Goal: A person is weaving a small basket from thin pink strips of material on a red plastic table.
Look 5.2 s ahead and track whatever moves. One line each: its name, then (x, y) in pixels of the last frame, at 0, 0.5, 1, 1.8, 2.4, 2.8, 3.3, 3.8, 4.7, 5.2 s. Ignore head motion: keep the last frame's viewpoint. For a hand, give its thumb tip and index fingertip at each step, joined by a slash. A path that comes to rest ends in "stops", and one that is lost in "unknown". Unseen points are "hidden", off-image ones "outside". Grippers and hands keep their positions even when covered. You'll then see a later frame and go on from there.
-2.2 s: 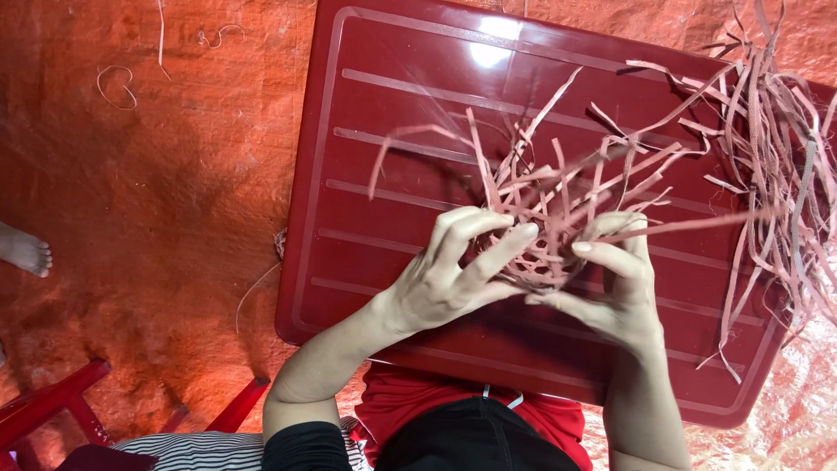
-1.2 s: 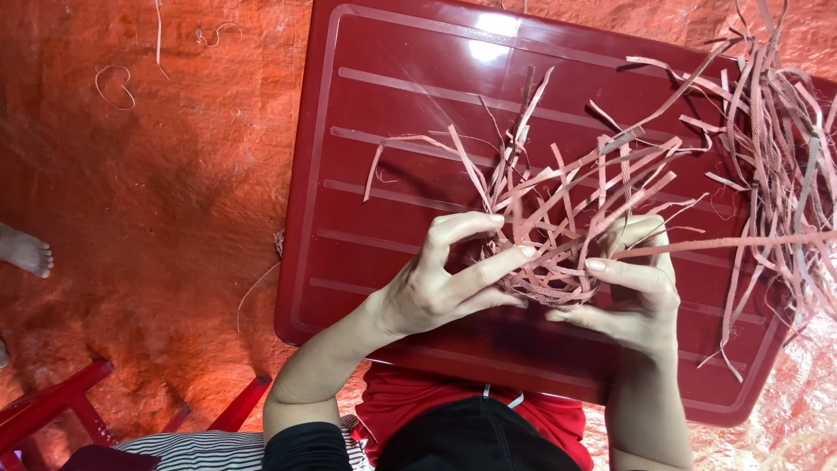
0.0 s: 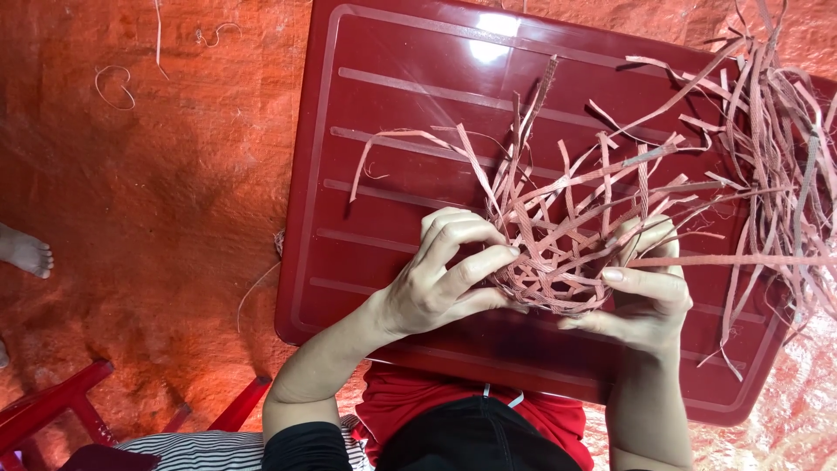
pink woven basket: (556, 258) (549, 254) (547, 254) (549, 254) (581, 272) (575, 272) (573, 270) (562, 247) (564, 250) (549, 238)
left hand: (520, 295)/(511, 253) (535, 309)/(536, 264) (534, 302)/(523, 259) (538, 305)/(537, 261) (530, 334)/(508, 249) (535, 325)/(522, 258) (532, 320)/(522, 260) (548, 302)/(569, 281) (534, 294)/(517, 226) (538, 283)/(515, 227)
right hand: (571, 331)/(612, 278) (557, 322)/(588, 275) (555, 317)/(581, 272) (557, 320)/(581, 270) (626, 344)/(671, 281) (611, 345)/(654, 285) (605, 343)/(639, 281) (551, 281)/(579, 273) (543, 305)/(626, 238) (537, 280)/(587, 213)

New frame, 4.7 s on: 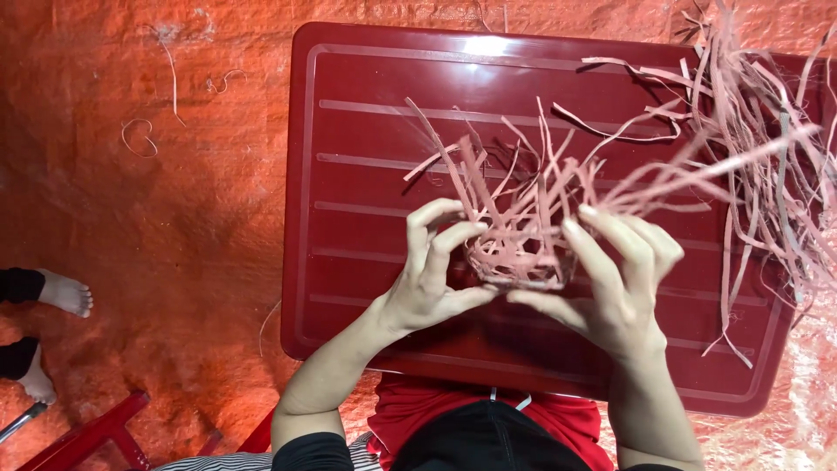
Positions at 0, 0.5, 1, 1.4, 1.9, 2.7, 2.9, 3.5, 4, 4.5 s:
pink woven basket: (521, 243) (507, 234) (506, 232) (511, 237) (504, 243) (508, 240) (508, 244) (505, 250) stops
left hand: (502, 289)/(475, 225) (507, 279)/(470, 226) (510, 275)/(507, 224) (502, 256)/(515, 232) (499, 259)/(518, 243) (507, 268)/(515, 237) (503, 267)/(516, 240) (507, 270)/(507, 247) (504, 267)/(519, 251) (503, 266)/(524, 255)
right hand: (506, 298)/(571, 226) (502, 275)/(535, 207) (517, 270)/(553, 221) (629, 224)/(676, 193) (592, 319)/(582, 306) (545, 234)/(560, 233) (546, 241)/(563, 243) (548, 243)/(558, 253) (550, 246)/(560, 256) (547, 245)/(559, 232)

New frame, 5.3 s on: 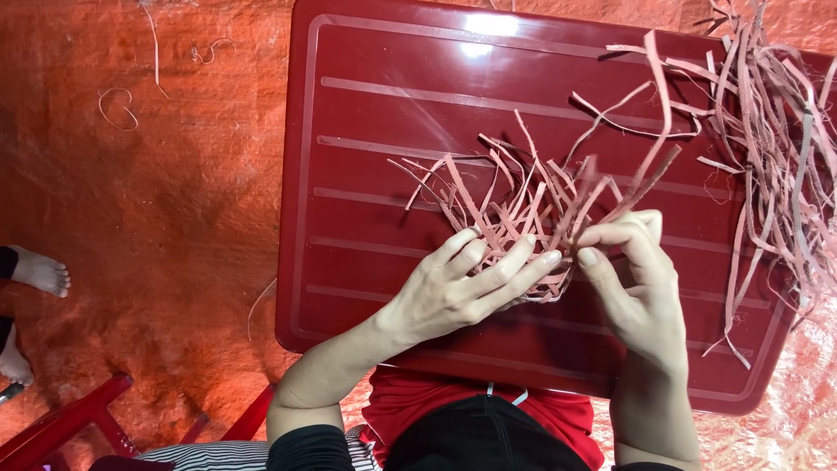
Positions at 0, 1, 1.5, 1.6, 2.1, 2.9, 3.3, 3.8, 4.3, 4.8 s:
pink woven basket: (523, 255) (522, 260) (512, 252) (505, 248) (507, 247) (495, 240) (503, 247) (492, 236) (499, 239) (505, 246)
left hand: (537, 281)/(553, 259) (541, 339)/(535, 252) (521, 279)/(518, 273) (515, 271)/(512, 266) (500, 254)/(505, 252) (506, 283)/(512, 283) (500, 253)/(505, 253) (498, 251)/(490, 244) (499, 252)/(499, 247) (497, 251)/(499, 250)
right hand: (583, 252)/(580, 244) (560, 261)/(568, 251) (536, 282)/(554, 280) (569, 287)/(566, 294) (556, 287)/(552, 277) (573, 328)/(551, 328) (574, 278)/(572, 266) (570, 344)/(562, 285) (553, 245)/(561, 241) (559, 247)/(565, 247)

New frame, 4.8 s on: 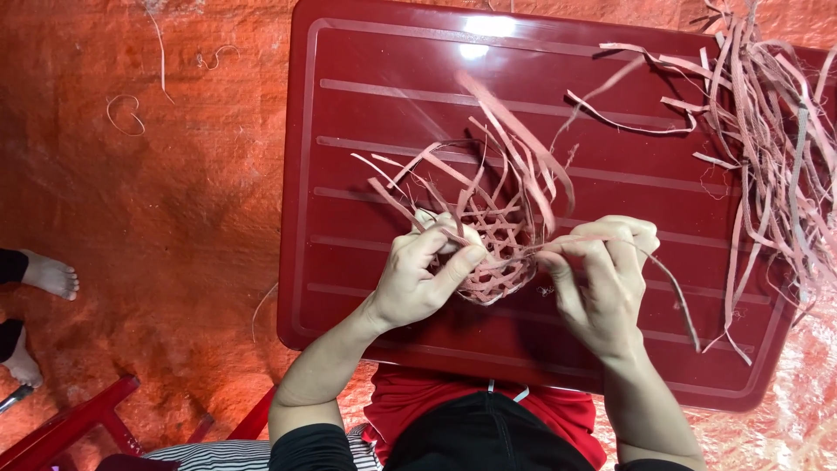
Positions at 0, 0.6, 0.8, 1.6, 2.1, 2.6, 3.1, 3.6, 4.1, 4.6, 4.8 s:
left hand: (482, 252)/(484, 250) (505, 280)/(478, 266) (495, 270)/(473, 265) (507, 284)/(501, 266) (473, 256)/(476, 242) (496, 272)/(498, 262) (502, 300)/(510, 290) (494, 259)/(495, 246) (493, 256)/(489, 248) (488, 247)/(490, 240) (479, 241)/(485, 238)
right hand: (543, 248)/(549, 248) (524, 266)/(523, 258) (523, 269)/(523, 270) (513, 277)/(536, 273) (541, 353)/(554, 341) (524, 266)/(537, 255) (520, 278)/(516, 273) (540, 272)/(539, 263) (539, 262)/(553, 229) (544, 245)/(546, 237) (553, 240)/(557, 236)

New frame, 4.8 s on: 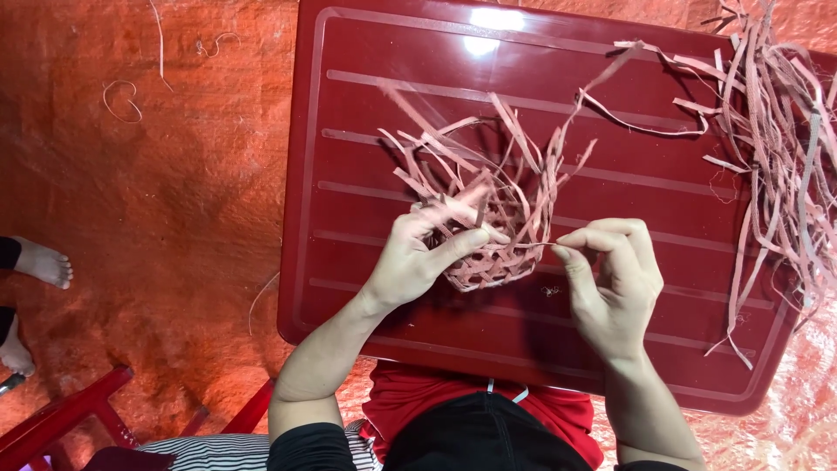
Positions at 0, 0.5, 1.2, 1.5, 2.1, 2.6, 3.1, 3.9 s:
pink woven basket: (492, 238) (495, 241) (498, 246) (506, 247) (526, 230) (522, 231) (515, 238) (516, 242)
left hand: (490, 240)/(497, 237) (488, 240)/(495, 238) (512, 269)/(515, 258) (508, 276)/(513, 235) (523, 295)/(534, 228) (530, 288)/(537, 238) (524, 296)/(536, 250) (508, 299)/(507, 251)
right hand: (565, 240)/(569, 237) (577, 233)/(580, 235) (528, 262)/(527, 252) (539, 260)/(543, 255) (572, 236)/(579, 236) (565, 237)/(573, 234) (555, 245)/(554, 239) (557, 258)/(557, 253)

